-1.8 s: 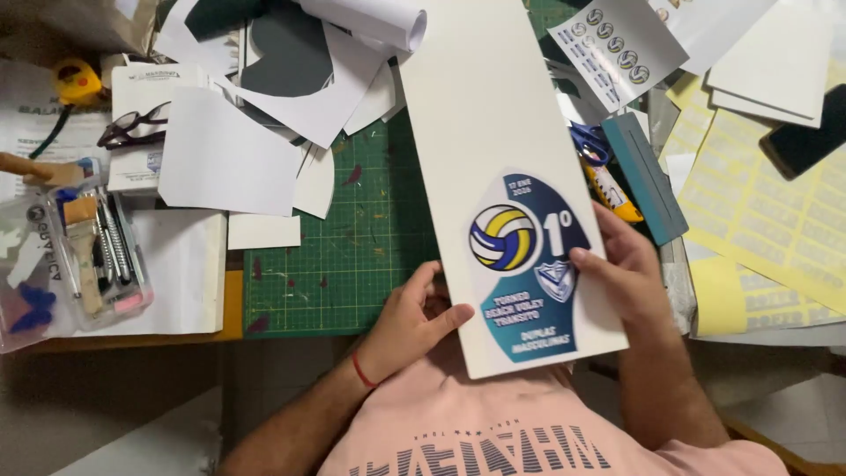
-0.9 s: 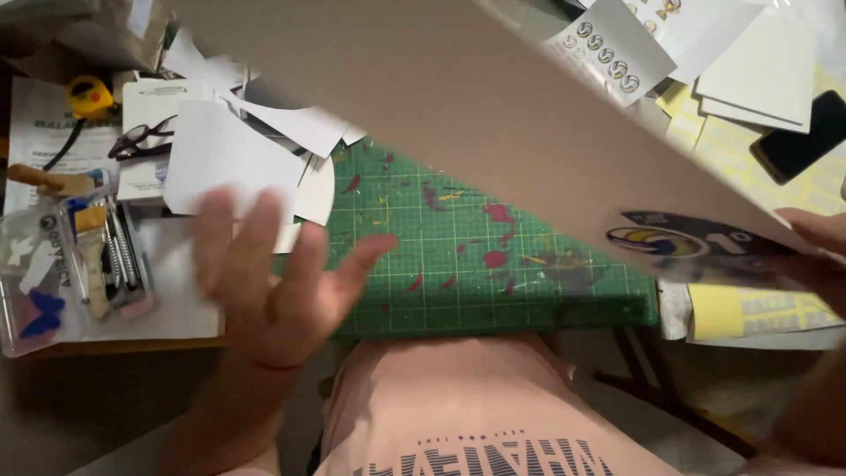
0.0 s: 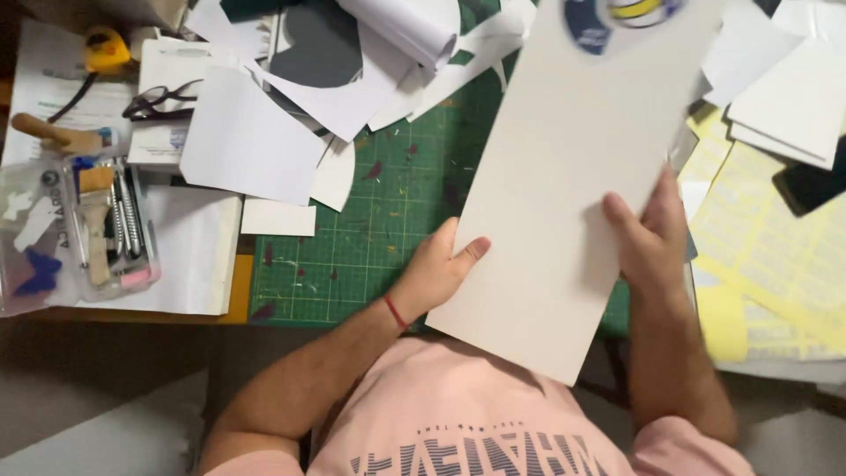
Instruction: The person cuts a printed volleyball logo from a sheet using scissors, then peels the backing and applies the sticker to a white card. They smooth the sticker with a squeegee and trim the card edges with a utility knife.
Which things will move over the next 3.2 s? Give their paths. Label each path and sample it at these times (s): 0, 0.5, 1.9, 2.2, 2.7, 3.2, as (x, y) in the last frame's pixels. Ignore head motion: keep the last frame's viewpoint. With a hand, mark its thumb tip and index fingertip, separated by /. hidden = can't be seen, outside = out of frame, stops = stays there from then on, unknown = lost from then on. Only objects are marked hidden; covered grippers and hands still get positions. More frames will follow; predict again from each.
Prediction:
long white card with volleyball sticker: (582, 139) (490, 130) (470, 129) stops
left hand: (491, 240)/(474, 234) (447, 235)/(409, 212) (481, 161)/(477, 105) (528, 318)/(550, 269) (493, 209)/(490, 184) (580, 376)/(591, 355)
right hand: (611, 195)/(637, 155) (512, 170)/(549, 122) (521, 116)/(502, 90) (518, 118)/(501, 102) (506, 140)/(499, 105) (514, 120)/(498, 105)

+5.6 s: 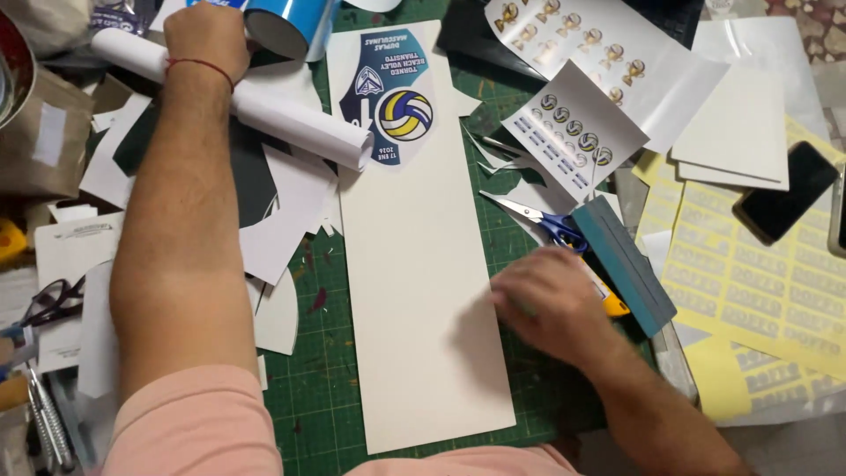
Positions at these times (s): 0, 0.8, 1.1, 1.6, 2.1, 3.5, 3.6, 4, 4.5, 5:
blue-handled scissors: (545, 221) (552, 239) (590, 257) (667, 232) (646, 205) (495, 263) (489, 262) (487, 263) (487, 266) (495, 262)
printed blue volleyball logo sticker (Triplas): (119, 16) (226, 158) (362, 338) (467, 315) (383, 215) (281, 171) (289, 173) (317, 189) (328, 195) (347, 207)
left hand: (250, 38)/(234, 30) (193, 144)/(201, 83) (522, 373)/(528, 331) (394, 286)/(346, 213) (304, 249)/(287, 240) (173, 238)/(162, 231) (183, 237)/(172, 232) (213, 237)/(205, 230) (233, 245)/(218, 230) (256, 249)/(240, 231)
right hand: (490, 298)/(494, 290) (546, 247)/(548, 236) (543, 275)/(545, 262) (570, 262)/(629, 242) (612, 199)/(597, 191) (493, 302)/(472, 267) (490, 303)/(470, 270) (480, 297)/(466, 268) stops

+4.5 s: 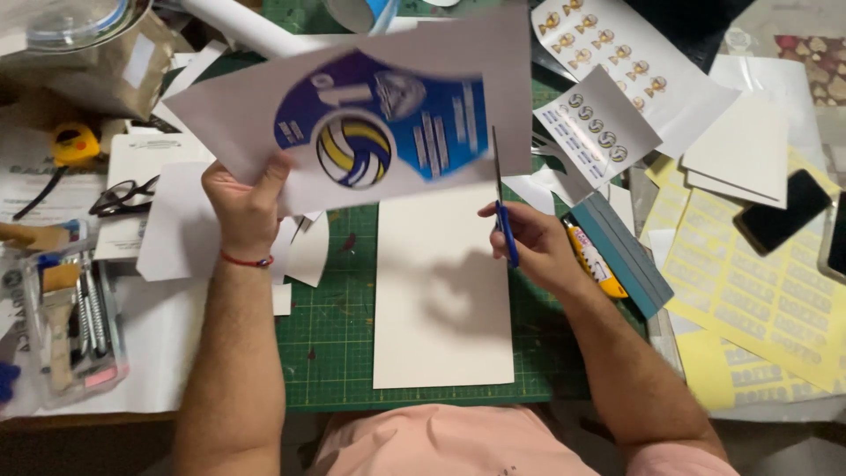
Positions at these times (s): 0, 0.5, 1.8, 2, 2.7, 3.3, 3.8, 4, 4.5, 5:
blue-handled scissors: (501, 202) (507, 201) (518, 200) (511, 201) (470, 243) (466, 232) (466, 231) (464, 232) (467, 226) (476, 222)
printed blue volleyball logo sticker (Triplas): (373, 122) (388, 134) (406, 122) (368, 102) (321, 148) (344, 154) (342, 155) (344, 155) (371, 162) (394, 179)
left hand: (290, 144)/(278, 129) (309, 149)/(298, 132) (326, 187)/(328, 170) (334, 160)/(315, 136) (254, 159)/(240, 146) (280, 154)/(273, 149) (276, 155)/(273, 153) (278, 155)/(268, 150) (305, 167)/(292, 157) (327, 170)/(324, 156)
right hand: (488, 236)/(482, 214) (489, 232)/(484, 211) (497, 230)/(490, 215) (496, 235)/(487, 217) (476, 269)/(464, 269) (467, 263)/(453, 247) (465, 263)/(454, 248) (459, 268)/(451, 251) (460, 257)/(452, 238) (466, 249)/(455, 230)

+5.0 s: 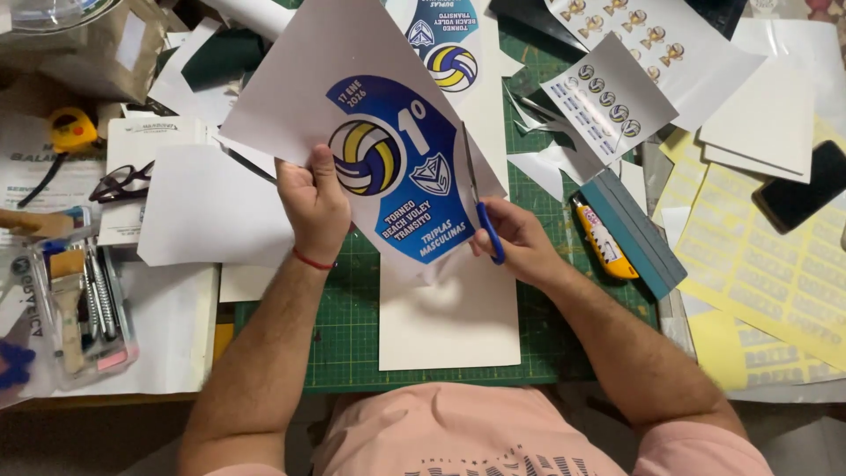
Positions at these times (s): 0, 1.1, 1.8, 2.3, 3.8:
blue-handled scissors: (480, 202) (480, 202) (484, 201) (487, 200) (524, 175)
printed blue volleyball logo sticker (Triplas): (394, 159) (390, 163) (400, 179) (406, 194) (420, 172)
left hand: (324, 150)/(321, 136) (328, 144)/(325, 127) (343, 151)/(345, 135) (363, 157)/(364, 135) (365, 196)/(357, 143)
right hand: (469, 231)/(458, 211) (476, 240)/(468, 223) (478, 238)/(472, 223) (482, 238)/(474, 220) (525, 209)/(514, 191)

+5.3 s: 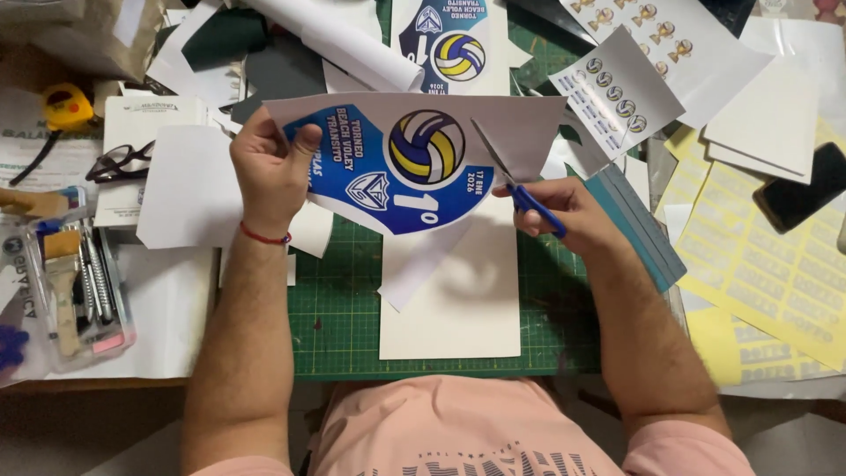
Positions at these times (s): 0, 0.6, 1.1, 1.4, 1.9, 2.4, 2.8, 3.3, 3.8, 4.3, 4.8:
blue-handled scissors: (514, 185) (504, 188) (492, 189) (490, 185) (495, 184) (491, 185) (490, 184) (494, 182) (494, 177) (498, 181) (516, 177)
printed blue volleyball logo sticker (Triplas): (394, 165) (400, 175) (380, 116) (389, 124) (393, 134) (409, 144) (413, 146) (423, 162) (427, 180) (426, 196) (423, 213)
left hand: (317, 122)/(309, 113) (309, 118)/(315, 131) (342, 128)/(328, 103) (358, 140)/(313, 104) (362, 143)/(319, 100) (374, 145)/(358, 106) (378, 146)/(363, 103) (392, 152)/(387, 122) (404, 161)/(404, 136) (410, 175)/(413, 148) (409, 182)/(417, 163)
right hand: (521, 216)/(501, 194) (511, 223)/(498, 195) (495, 224)/(483, 198) (490, 219)/(473, 197) (500, 219)/(487, 204) (490, 219)/(481, 200) (484, 219)/(476, 206) (486, 214)/(477, 195) (487, 209)/(477, 191) (496, 209)/(483, 194) (507, 200)/(500, 181)

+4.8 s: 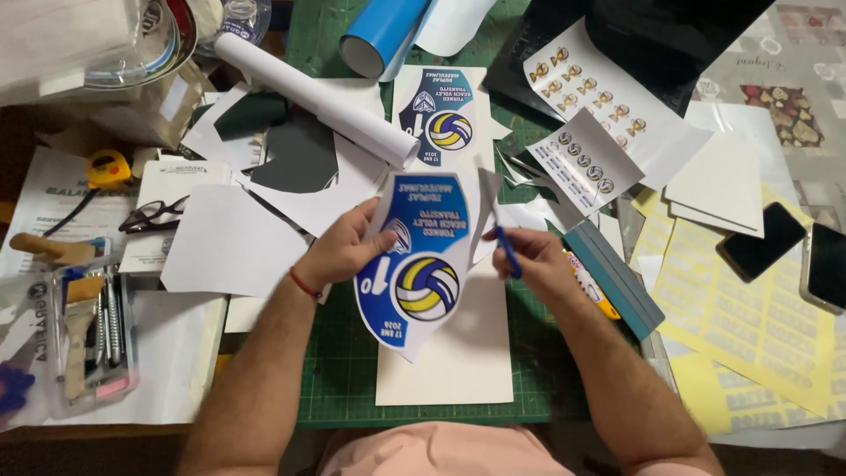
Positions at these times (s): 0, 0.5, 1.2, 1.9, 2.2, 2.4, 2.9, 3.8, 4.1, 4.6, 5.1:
blue-handled scissors: (500, 231) (578, 217) stops
printed blue volleyball logo sticker (Triplas): (418, 260) (327, 170) (264, 159) (169, 159) (294, 165) (393, 176) (476, 255) (437, 257) (438, 258) (442, 256) (457, 317)
white paper offcut: (484, 225) (484, 225) (420, 252) (366, 98) (340, 98) (340, 98) (340, 98) (340, 98) (340, 98) (340, 98) hidden
left hand: (406, 234)/(413, 218) (291, 162)/(297, 154) (219, 158)/(228, 166) (144, 204)/(102, 181) (257, 188)/(248, 172) (350, 200)/(339, 198) (450, 349)/(415, 286) (414, 324)/(410, 312) (435, 345)/(401, 299) (443, 359)/(398, 282) (431, 347)/(428, 325)
right hand: (493, 251)/(486, 235) (587, 236)/(598, 227) (419, 327)/(430, 262) (393, 139)/(405, 82) (416, 206)/(405, 150) (471, 206)/(476, 197) (505, 208)/(501, 185) (435, 254)/(443, 214) (437, 257)/(443, 214) (458, 279)/(464, 229) (467, 380)/(462, 341)

